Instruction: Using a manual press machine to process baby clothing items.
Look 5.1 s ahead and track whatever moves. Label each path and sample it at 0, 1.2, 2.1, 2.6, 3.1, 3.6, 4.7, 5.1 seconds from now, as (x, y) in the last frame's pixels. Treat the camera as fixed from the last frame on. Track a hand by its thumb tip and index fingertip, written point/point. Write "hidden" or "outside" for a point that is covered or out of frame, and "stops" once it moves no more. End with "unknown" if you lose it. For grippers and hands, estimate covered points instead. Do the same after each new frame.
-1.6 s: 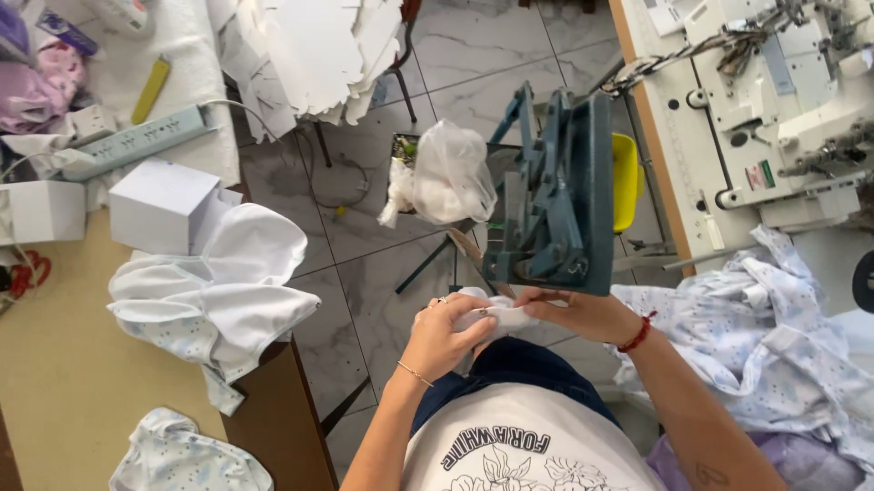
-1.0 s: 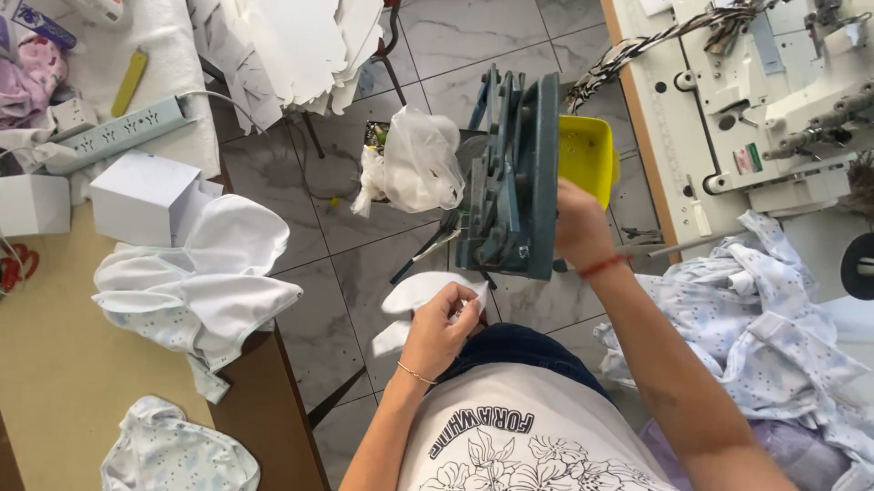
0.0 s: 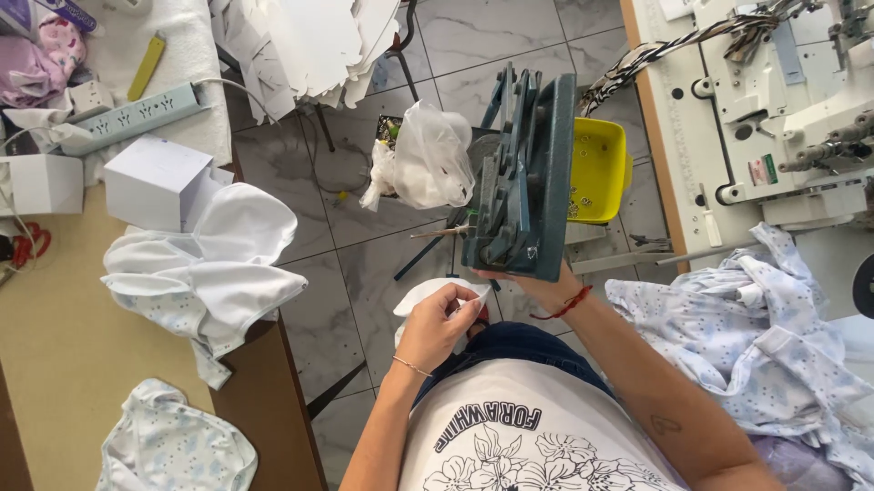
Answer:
white baby garment with blue print: (434, 299) (440, 302) (438, 303) (438, 303) (447, 307) (470, 298) (484, 284) (444, 238)
left hand: (477, 306)/(476, 303) (478, 312)/(477, 308) (481, 311)/(480, 306) (467, 292)/(465, 290) (469, 295)/(471, 289) (472, 293)/(472, 289) (467, 259)/(464, 261) (463, 260)/(464, 261)
right hand: (493, 273)/(483, 235) (574, 203)/(574, 201) (596, 171)/(608, 164) (536, 217)/(531, 209) (503, 253)/(495, 248) (488, 288)/(485, 283) (477, 254)/(491, 268) (481, 253)/(494, 264)

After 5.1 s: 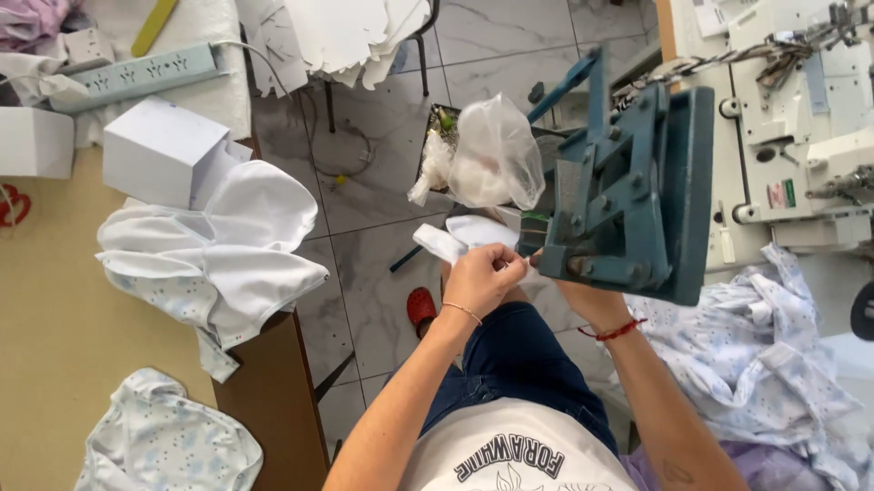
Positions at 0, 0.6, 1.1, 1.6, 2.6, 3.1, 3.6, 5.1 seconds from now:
white baby garment with blue print: (478, 240) (497, 261) (457, 325) (212, 266) stops
white baby garment with blue print: (167, 439) (167, 439) (167, 439) (153, 474) (376, 307) (452, 359) (453, 342) (479, 324)
left hand: (525, 268)/(521, 268) (518, 273)/(514, 271) (400, 328)/(409, 328) (184, 389)/(157, 388) (380, 411)/(337, 409) (464, 369)/(446, 374) (470, 357)/(466, 389) (559, 351)/(557, 356)
right hand: (538, 261)/(547, 274) (543, 261)/(552, 271) (474, 340)/(463, 304) (462, 361)/(440, 331) (452, 436)/(399, 383) (514, 355)/(500, 312) (531, 390)/(546, 359) (601, 187)/(603, 187)

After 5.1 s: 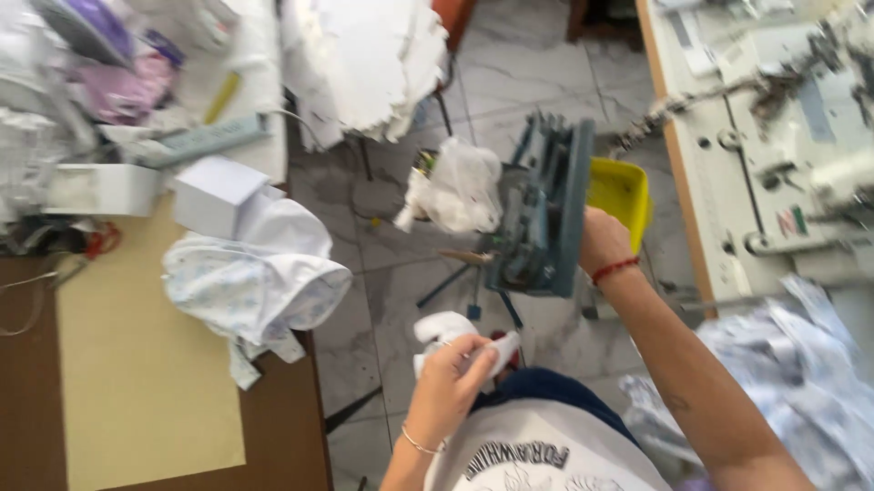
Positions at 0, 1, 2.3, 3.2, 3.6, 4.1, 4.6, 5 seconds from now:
white baby garment with blue print: (457, 341) (430, 358) (470, 335) stops
right hand: (561, 214)/(565, 214) (494, 244)/(494, 237) (580, 241)/(571, 226) (606, 234)/(606, 237) (583, 209)/(586, 213) (565, 219)/(574, 229) (561, 236)/(573, 245) (551, 268)/(510, 276)

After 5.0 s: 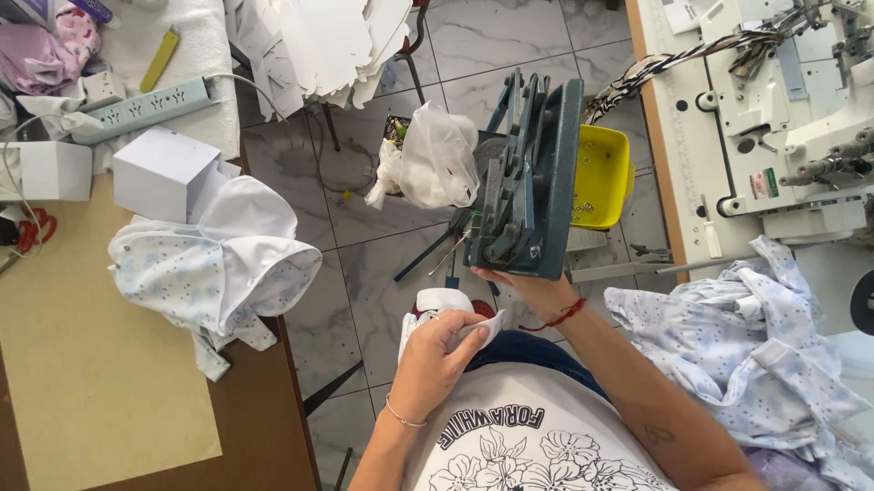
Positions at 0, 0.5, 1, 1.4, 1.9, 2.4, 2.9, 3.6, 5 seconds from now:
white baby garment with blue print: (447, 314) (451, 314) (450, 316) (448, 318) (453, 314) (448, 314) (463, 308) (459, 290) (444, 262)
left hand: (482, 331)/(487, 330) (485, 331)/(489, 334) (485, 333)/(489, 334) (481, 333)/(488, 336) (456, 309)/(467, 307) (460, 307)/(470, 305) (462, 292)/(469, 293) (467, 260)/(469, 263) (465, 263)/(463, 268)
right hand: (532, 241)/(489, 251) (530, 247)/(528, 236) (575, 209)/(582, 205) (571, 209)/(575, 212) (499, 242)/(500, 231) (472, 268)/(470, 257) (486, 290)/(484, 288) (485, 278)/(499, 292) (497, 267)/(512, 269)

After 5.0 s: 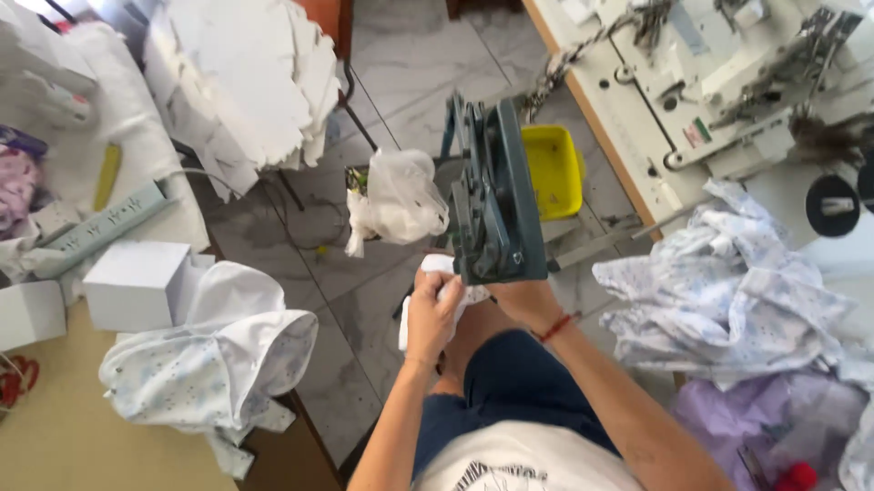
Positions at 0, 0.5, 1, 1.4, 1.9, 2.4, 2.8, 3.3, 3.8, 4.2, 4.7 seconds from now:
white baby garment with blue print: (437, 289) (481, 330) (522, 283) (494, 343) (486, 319) (474, 312) (475, 311) (474, 316) (470, 313) (466, 314) (458, 315)
left hand: (457, 284)/(457, 290) (466, 317)/(467, 316) (510, 314)/(517, 322) (487, 321)/(492, 342) (491, 309)/(497, 315) (487, 307)/(493, 307) (487, 307)/(492, 306) (487, 308)/(493, 305) (485, 310)/(489, 305) (496, 315)/(493, 308) (487, 315)/(488, 311)
right hand: (488, 279)/(502, 277) (506, 296)/(497, 302) (530, 269)/(525, 272) (508, 206)/(501, 208) (510, 199)/(510, 204) (496, 254)/(502, 267) (474, 260)/(479, 265) (506, 223)/(513, 226) (518, 201)/(516, 199) (525, 204)/(524, 206) (513, 214)/(519, 221)

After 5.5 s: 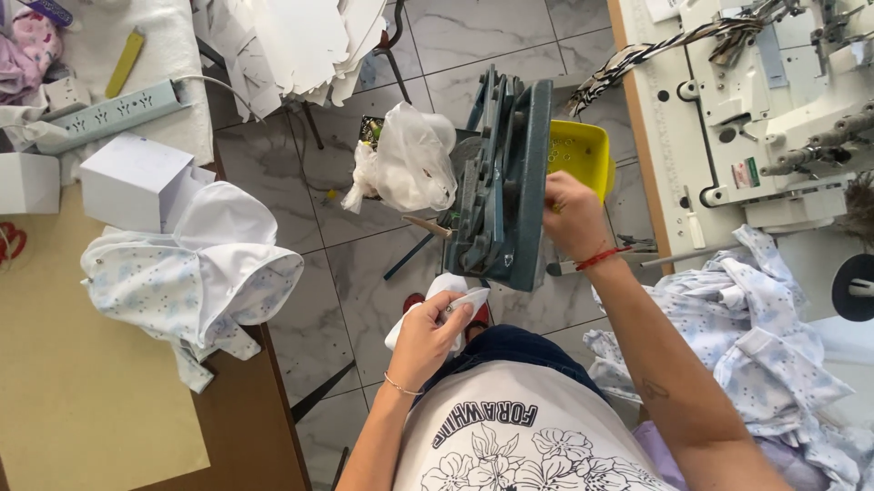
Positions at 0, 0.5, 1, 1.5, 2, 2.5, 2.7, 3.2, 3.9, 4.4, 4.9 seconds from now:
white baby garment with blue print: (444, 303) (442, 304) (442, 304) (445, 308) (443, 305) (433, 306) (436, 305) (451, 302) (452, 289) (453, 289) (430, 255)
left hand: (467, 310)/(470, 306) (466, 313)/(470, 309) (466, 314)/(470, 310) (469, 315)/(472, 313) (455, 304)/(463, 305) (453, 304)/(460, 304) (453, 302)/(462, 302) (452, 300)/(462, 299) (449, 263)/(452, 263) stops
right hand: (532, 194)/(529, 191) (562, 204)/(562, 202) (561, 201)/(562, 200) (558, 194)/(564, 197) (503, 232)/(513, 215) (484, 252)/(486, 228) (481, 261)/(480, 234) (475, 288)/(476, 283) (483, 269)/(489, 270) (503, 249)/(507, 248) (499, 246)/(503, 244)

